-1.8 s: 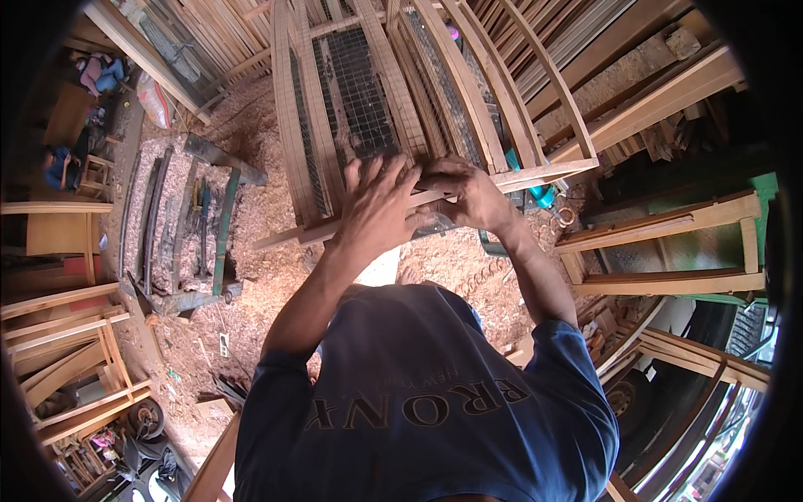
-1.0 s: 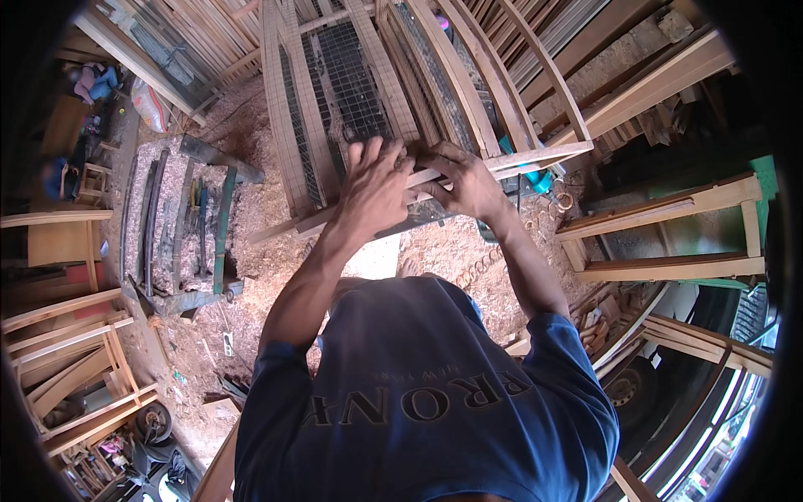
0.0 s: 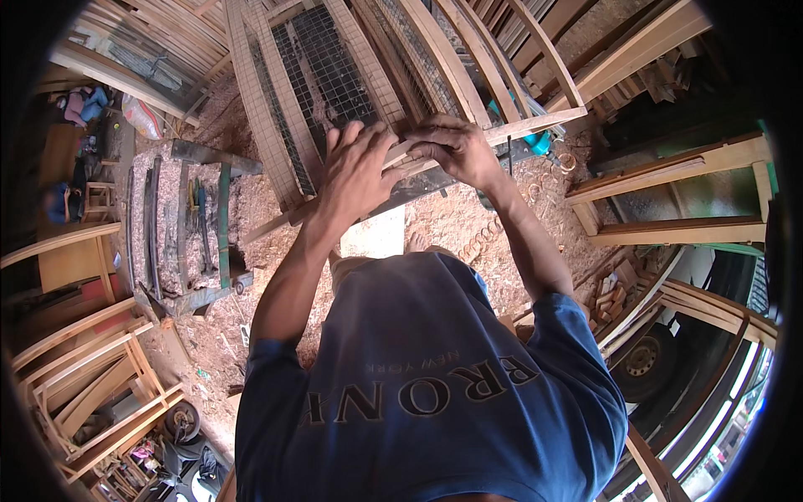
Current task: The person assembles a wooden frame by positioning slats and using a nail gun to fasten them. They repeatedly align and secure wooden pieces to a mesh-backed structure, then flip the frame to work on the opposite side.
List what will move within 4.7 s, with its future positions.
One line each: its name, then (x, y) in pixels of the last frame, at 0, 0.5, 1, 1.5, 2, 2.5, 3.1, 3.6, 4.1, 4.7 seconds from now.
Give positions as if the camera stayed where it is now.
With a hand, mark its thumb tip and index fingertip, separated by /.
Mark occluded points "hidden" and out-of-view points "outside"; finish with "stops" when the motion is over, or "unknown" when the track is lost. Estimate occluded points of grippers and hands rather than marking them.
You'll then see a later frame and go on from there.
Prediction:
left hand: (398, 175)/(389, 141) (399, 172)/(393, 149) (388, 182)/(386, 148) (373, 177)/(386, 149) (388, 179)/(390, 149) (391, 177)/(394, 147) (398, 176)/(400, 146) (396, 175)/(398, 152) (401, 176)/(404, 148) (399, 173)/(398, 151)
right hand: (416, 154)/(408, 138) (423, 159)/(412, 146) (427, 156)/(418, 140) (420, 165)/(409, 150) (422, 164)/(407, 147) (421, 165)/(412, 148) (428, 159)/(420, 145) (426, 164)/(415, 150) stops

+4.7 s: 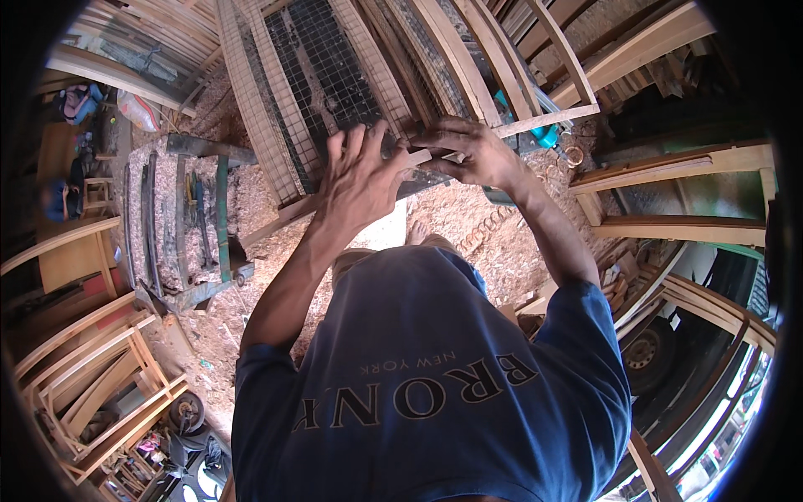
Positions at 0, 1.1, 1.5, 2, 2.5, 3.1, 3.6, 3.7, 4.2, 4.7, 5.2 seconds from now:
short wooden slat: (360, 183) (373, 189) (392, 169) (426, 161) (415, 154) (374, 132) (319, 153) (303, 164) (279, 194) (279, 203) (280, 204)
teal nail gun: (542, 133) (542, 133) (542, 133) (542, 133) (542, 133) (626, 177) (503, 190) (494, 173) (471, 150) (428, 163) (444, 159)
left hand: (402, 170)/(401, 147) (396, 177)/(397, 156) (398, 172)/(396, 146) (384, 177)/(387, 147) (382, 183)/(388, 154) (396, 186)/(401, 160) (391, 175)/(412, 154) (393, 171)/(413, 150) (399, 166)/(422, 147) (407, 167)/(425, 149) (403, 168)/(430, 143)
right hand: (429, 165)/(418, 147) (429, 174)/(420, 156) (474, 156)/(478, 133) (545, 211)/(544, 202) (525, 144)/(528, 124) (628, 210)/(631, 203) (579, 267)/(578, 242) (552, 241)/(546, 203) (504, 176)/(514, 174) (507, 178)/(512, 165) (517, 175)/(523, 166)

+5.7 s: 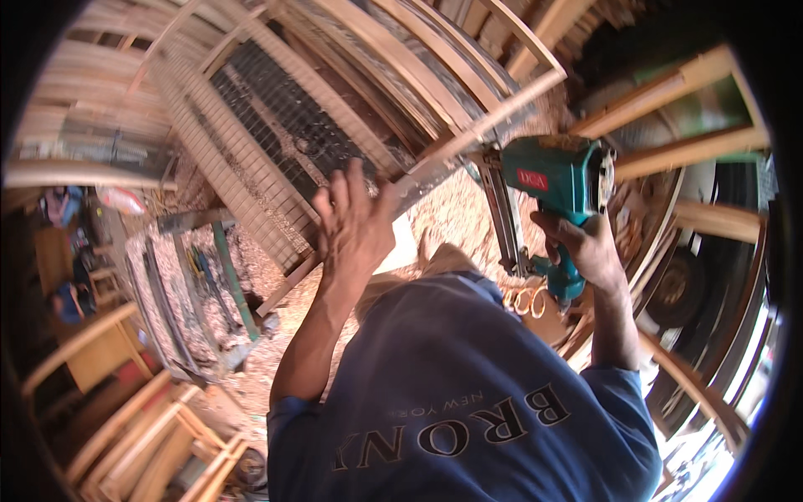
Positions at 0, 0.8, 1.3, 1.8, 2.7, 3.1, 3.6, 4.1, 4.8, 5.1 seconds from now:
short wooden slat: (370, 216) (363, 214) (365, 215) (364, 214) (342, 213) stops
teal nail gun: (552, 201) (473, 156) (461, 156) (482, 158) (536, 264) (502, 296) (482, 315) (464, 298) (298, 247) (298, 244)
left hand: (377, 205)/(383, 176) (386, 198)/(387, 173) (390, 196)/(390, 172) (389, 195)/(382, 170) (377, 213)/(352, 178) (302, 266)/(269, 219) (302, 260)/(283, 224) (308, 250)/(286, 218) (299, 251)/(283, 217) (298, 249)/(284, 218)
right hand: (542, 222)/(540, 210) (474, 191)/(489, 154) (467, 189)/(487, 152) (490, 196)/(498, 159) (528, 275)/(530, 254) (495, 298)/(502, 292) (478, 319)/(488, 314) (471, 306)/(480, 281) (319, 286)/(352, 236) (339, 275)/(339, 249)

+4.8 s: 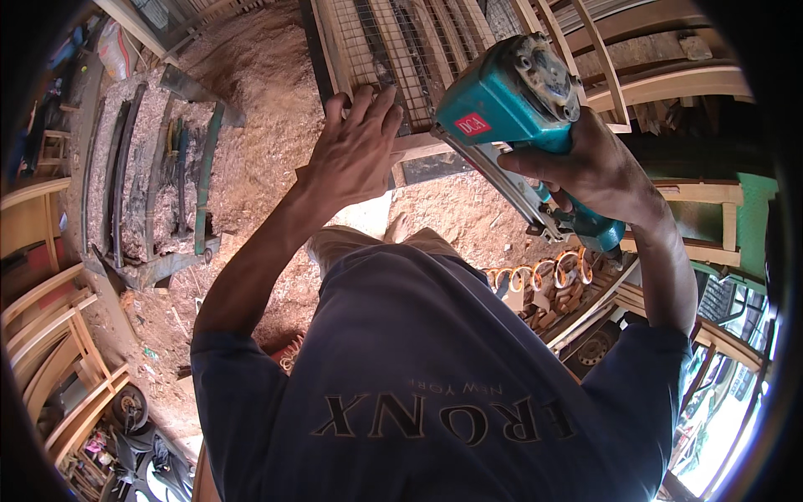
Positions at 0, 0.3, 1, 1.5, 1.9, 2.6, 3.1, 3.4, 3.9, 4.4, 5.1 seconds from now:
wooden frame with wire mesh: (439, 50) (439, 50) (439, 50) (439, 50) (439, 50) (439, 50) (439, 50) (505, 53) (487, 53) (476, 59) (467, 30)
teal nail gun: (521, 125) (508, 124) (483, 114) (491, 108) (538, 114) (557, 120) (549, 253) (478, 288) (462, 306) (471, 285) hidden
left hand: (377, 150)/(388, 107) (378, 147)/(388, 108) (389, 147)/(387, 110) (384, 146)/(390, 106) (371, 148)/(388, 108) (370, 149)/(387, 110) (412, 169)/(407, 108) (435, 147)/(445, 120) (423, 150)/(434, 124) (404, 161)/(412, 122) (416, 151)/(414, 137)
right hand: (511, 169)/(529, 150) (508, 175)/(510, 155) (483, 152)/(520, 135) (489, 147)/(517, 133) (534, 146)/(559, 131) (563, 154)/(571, 132) (537, 260)/(546, 256) (470, 290)/(474, 292) (451, 306)/(456, 309) (464, 288)/(462, 296) (463, 292)/(462, 297)

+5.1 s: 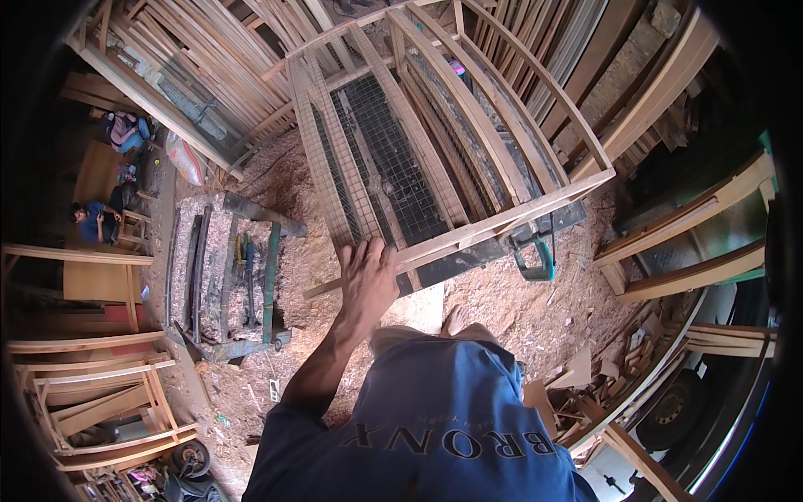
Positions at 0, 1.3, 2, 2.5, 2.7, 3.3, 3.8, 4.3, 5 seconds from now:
wooden frame with wire mesh: (433, 138) (415, 138) stops
teal nail gun: hidden hidden (434, 377) (413, 389) (393, 391) (372, 353) (371, 359) (311, 326) (188, 279)
left hand: (395, 267)/(391, 256) (80, 350)/(118, 431) (272, 234)/(287, 239) (289, 309)/(287, 314) (288, 285)/(286, 291) (286, 336)/(288, 331) (274, 374)/(271, 374) (255, 356)/(256, 355) (305, 430)/(311, 430)
right hand: (506, 375)/(508, 380) (416, 411)/(421, 412) (419, 380)/(420, 381) (393, 394)/(394, 396) (377, 392)/(378, 394) (361, 367)/(363, 369) (381, 367)/(382, 371) (318, 337)/(323, 337) (200, 291)/(191, 275)

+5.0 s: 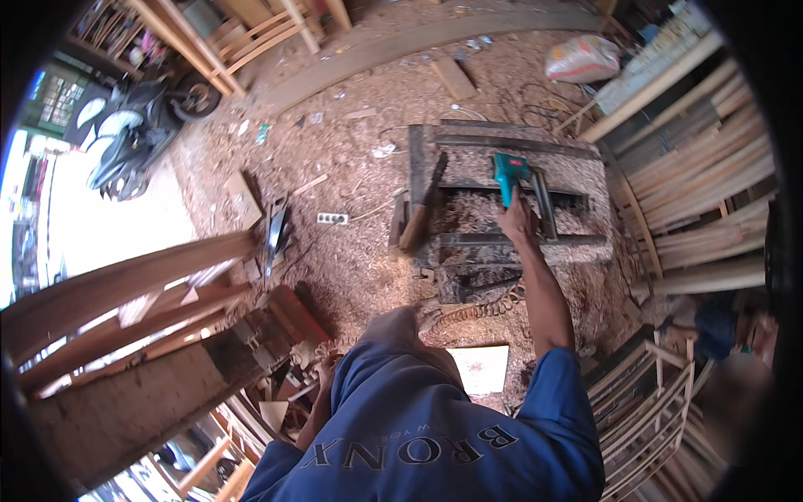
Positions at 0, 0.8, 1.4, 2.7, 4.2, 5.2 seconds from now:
wire mesh piece: hidden hidden hidden hidden (188, 202) (274, 420)
left hand: (341, 357)/(339, 355) (274, 317)/(274, 319) (274, 180)/(275, 183) (337, 106)/(339, 108) (211, 217)/(226, 221) (402, 387)/(392, 378)
right hand: (501, 208)/(517, 185) (484, 298)/(490, 298) (358, 238)/(363, 240) (403, 100)/(413, 101) (150, 227)/(160, 220) (210, 430)/(217, 427)

